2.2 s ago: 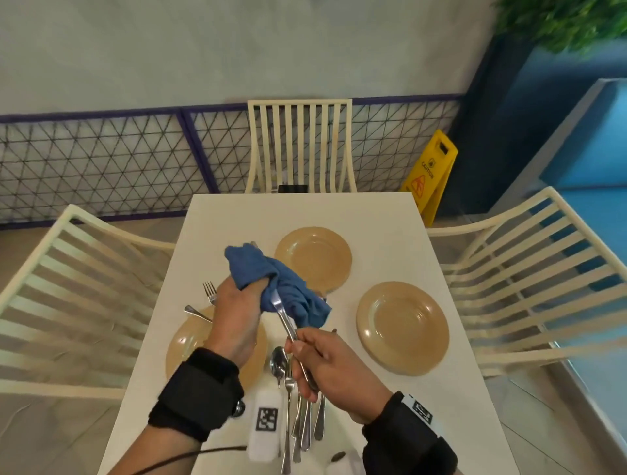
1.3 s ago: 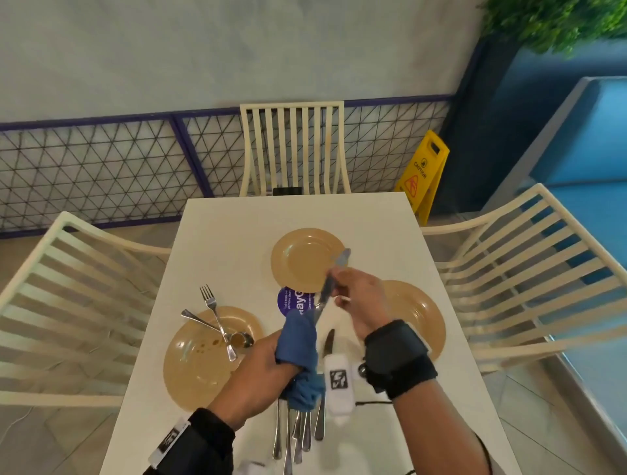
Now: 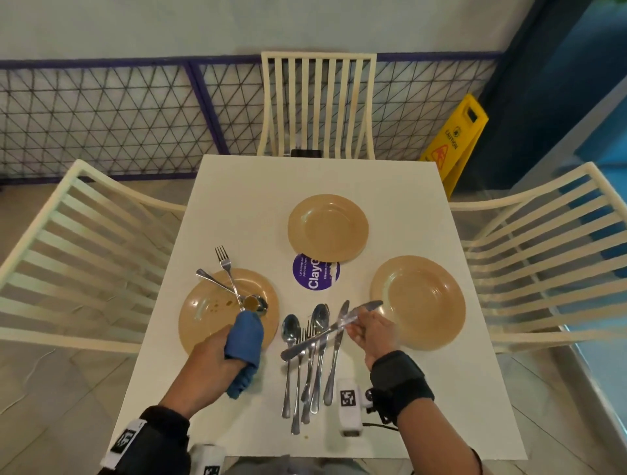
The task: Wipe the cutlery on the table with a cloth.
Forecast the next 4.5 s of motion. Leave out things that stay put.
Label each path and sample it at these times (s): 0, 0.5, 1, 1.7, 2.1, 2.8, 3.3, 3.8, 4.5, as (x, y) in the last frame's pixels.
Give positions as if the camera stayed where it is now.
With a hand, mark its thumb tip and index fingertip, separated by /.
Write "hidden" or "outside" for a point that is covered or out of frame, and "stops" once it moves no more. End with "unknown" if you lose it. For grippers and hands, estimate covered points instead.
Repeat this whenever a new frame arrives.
blue cloth: (244, 348) (205, 346) (177, 330) (165, 321) (200, 275) (251, 317) (249, 250) (224, 212) (276, 289)
steel table knife: (331, 330) (317, 360) (302, 367) stops
steel fork: (232, 281) (232, 281) (232, 281) (230, 277) (218, 254) (275, 220) (263, 281) (276, 302) (274, 314)
left hand: (255, 354)/(252, 356) (214, 343)/(216, 329) (183, 337)/(190, 331) (168, 324)/(172, 321) (205, 286)/(211, 274) (254, 306)/(259, 313) (258, 242)/(264, 240) (218, 198)/(223, 191) (287, 291)/(292, 305)
right hand: (359, 313)/(354, 315) (341, 336)/(339, 354) (258, 280)/(263, 288) (235, 279)/(230, 287) (224, 271)/(215, 269) (274, 219)/(271, 225) (265, 280)/(272, 290) (270, 299)/(275, 310) (295, 274)/(294, 268)

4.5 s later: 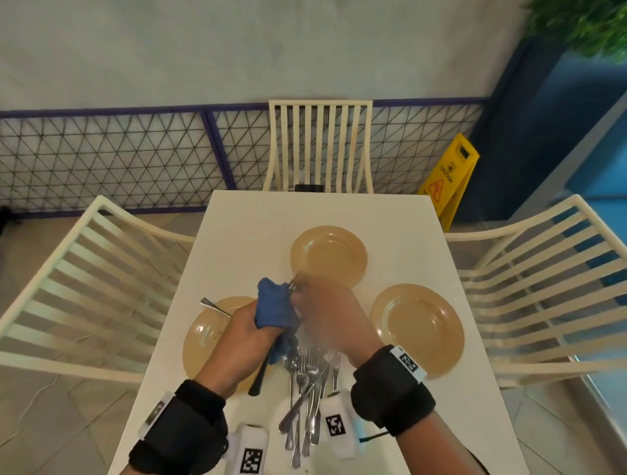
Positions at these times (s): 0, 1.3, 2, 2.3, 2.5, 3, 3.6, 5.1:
blue cloth: (277, 311) (185, 372) (164, 350) (161, 349) (161, 350) (175, 343) (229, 309) (253, 302)
steel fork: (274, 336) (310, 382) (294, 391) stops
steel spoon: (235, 317) (235, 317) (235, 317) (235, 317) (234, 313) (228, 302) (239, 282) (254, 295)
left hand: (287, 313)/(291, 327) (192, 380)/(196, 379) (165, 360)/(168, 353) (163, 358)/(166, 348) (163, 357)/(166, 348) (175, 354)/(182, 352) (233, 322)/(235, 291) (257, 295)/(262, 296)
right hand: (295, 298)/(294, 292) (328, 354)/(329, 358) (223, 296)/(228, 293) (203, 302)/(212, 305) (204, 299)/(210, 300) (214, 287)/(210, 287) (247, 242)/(242, 239) (288, 316)/(280, 319)

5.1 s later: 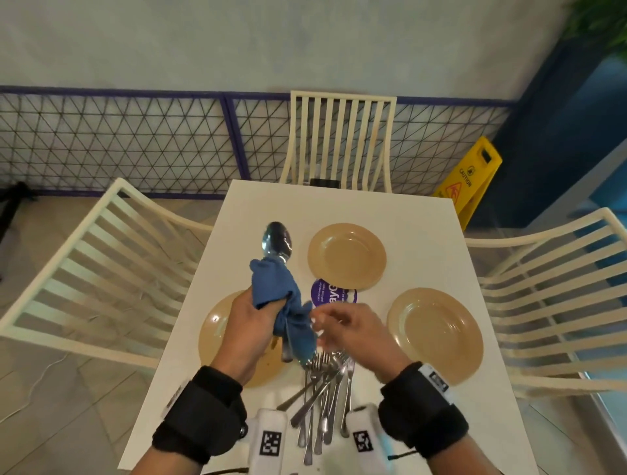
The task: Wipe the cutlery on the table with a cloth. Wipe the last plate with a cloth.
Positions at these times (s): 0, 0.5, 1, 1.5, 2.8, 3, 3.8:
blue cloth: (280, 299) (324, 339) (352, 352) (365, 367) (255, 355) (236, 352) (237, 339)
steel spoon: (281, 292) (343, 298) (367, 324) (390, 322) (343, 385) (339, 392) (341, 391)
left hand: (286, 291)/(289, 293) (331, 332)/(333, 346) (361, 350)/(356, 361) (374, 361)/(372, 369) (265, 360)/(266, 354) (247, 358)/(248, 354) (235, 357)/(236, 323)
right hand: (315, 315)/(307, 318) (361, 264)/(354, 276) (387, 293)/(381, 305) (405, 287)/(397, 296) (361, 367)/(361, 373) (355, 368)/(357, 375) (290, 330)/(300, 315)

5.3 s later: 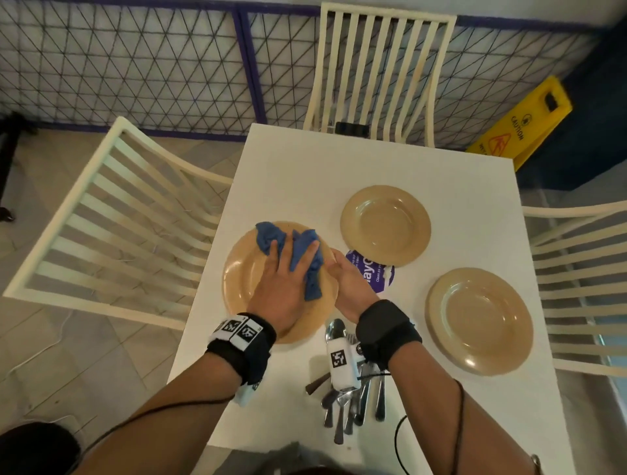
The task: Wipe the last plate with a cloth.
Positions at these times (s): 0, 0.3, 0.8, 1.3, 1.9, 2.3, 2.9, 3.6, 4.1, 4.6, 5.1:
blue cloth: (294, 254) (318, 300) (373, 270) (371, 252) (411, 265) (376, 255) (443, 271) (386, 302) (382, 296) (345, 290) (402, 297)
tan plate: (281, 282) (327, 282) (342, 288) (358, 309) (378, 312) (396, 329) (413, 311) (466, 325) (471, 332) (469, 325) (431, 297)
left hand: (306, 280)/(310, 239) (321, 333)/(328, 299) (381, 306)/(395, 265) (381, 285)/(393, 237) (414, 297)/(432, 253) (380, 285)/(389, 241) (451, 300)/(463, 250) (386, 333)/(402, 297) (383, 325)/(395, 287) (351, 311)/(375, 285) (407, 318)/(406, 264)
right hand: (325, 261)/(314, 251) (375, 258)/(363, 249) (398, 268)/(381, 257) (414, 275)/(394, 263) (433, 280)/(408, 264) (459, 289)/(430, 273) (474, 283)/(440, 272) (526, 289)/(492, 275) (521, 292)/(488, 276) (525, 289)/(504, 276) (373, 324)/(354, 327)

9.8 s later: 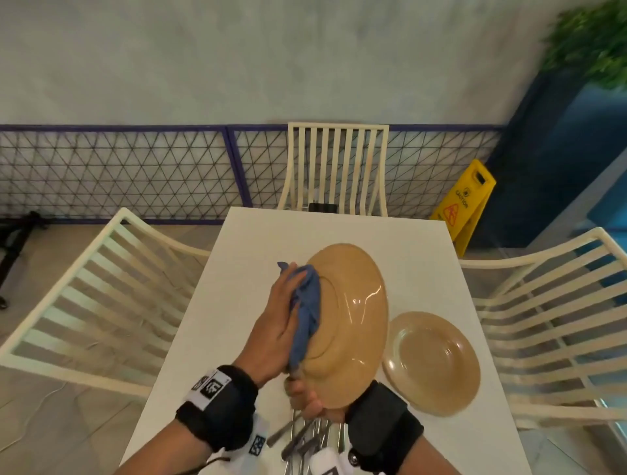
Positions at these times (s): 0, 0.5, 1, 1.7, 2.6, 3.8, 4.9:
blue cloth: hidden hidden (226, 332) (231, 288) (258, 322) (329, 332) (324, 304)
tan plate: hidden hidden (295, 316) (272, 326) (288, 349) (318, 302) (301, 307)

